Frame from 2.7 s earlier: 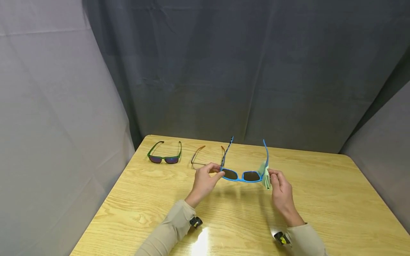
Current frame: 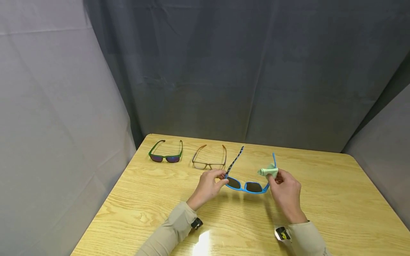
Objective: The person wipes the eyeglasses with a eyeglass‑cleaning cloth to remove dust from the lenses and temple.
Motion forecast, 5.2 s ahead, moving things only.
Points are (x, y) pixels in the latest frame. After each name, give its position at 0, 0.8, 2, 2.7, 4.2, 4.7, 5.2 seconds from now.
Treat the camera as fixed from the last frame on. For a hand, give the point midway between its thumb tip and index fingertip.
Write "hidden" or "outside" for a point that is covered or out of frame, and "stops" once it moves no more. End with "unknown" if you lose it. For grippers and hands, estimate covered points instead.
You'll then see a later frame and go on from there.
blue sunglasses: (245, 184) (246, 186) (245, 187) (242, 186) (233, 192) (234, 193) (235, 196)
light green cleaning cloth: (269, 171) (272, 168) (278, 161) (283, 156) (244, 175) stops
left hand: (234, 176) (235, 178) (236, 181) (233, 177) (239, 178) stops
right hand: (276, 172) (279, 167) (283, 162) (289, 156) (249, 177) (245, 177) (246, 175)

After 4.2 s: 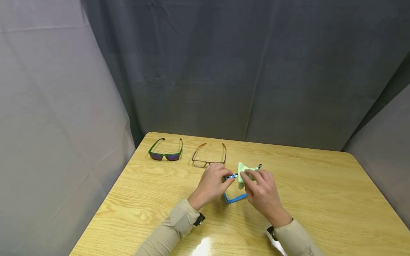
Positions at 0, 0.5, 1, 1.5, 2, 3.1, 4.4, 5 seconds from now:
right hand: (248, 176) (245, 175) (245, 174) (247, 174) (248, 174) (253, 174) (258, 171) (260, 172)

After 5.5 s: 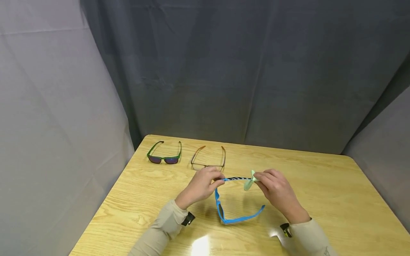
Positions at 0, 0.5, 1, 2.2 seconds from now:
blue sunglasses: (226, 202) (224, 202) (219, 200) (191, 201)
light green cleaning cloth: (250, 181) (251, 182) (258, 180) (276, 199)
left hand: (231, 180) (228, 181) (222, 178) (180, 187)
right hand: (259, 177) (259, 178) (266, 177) (283, 194)

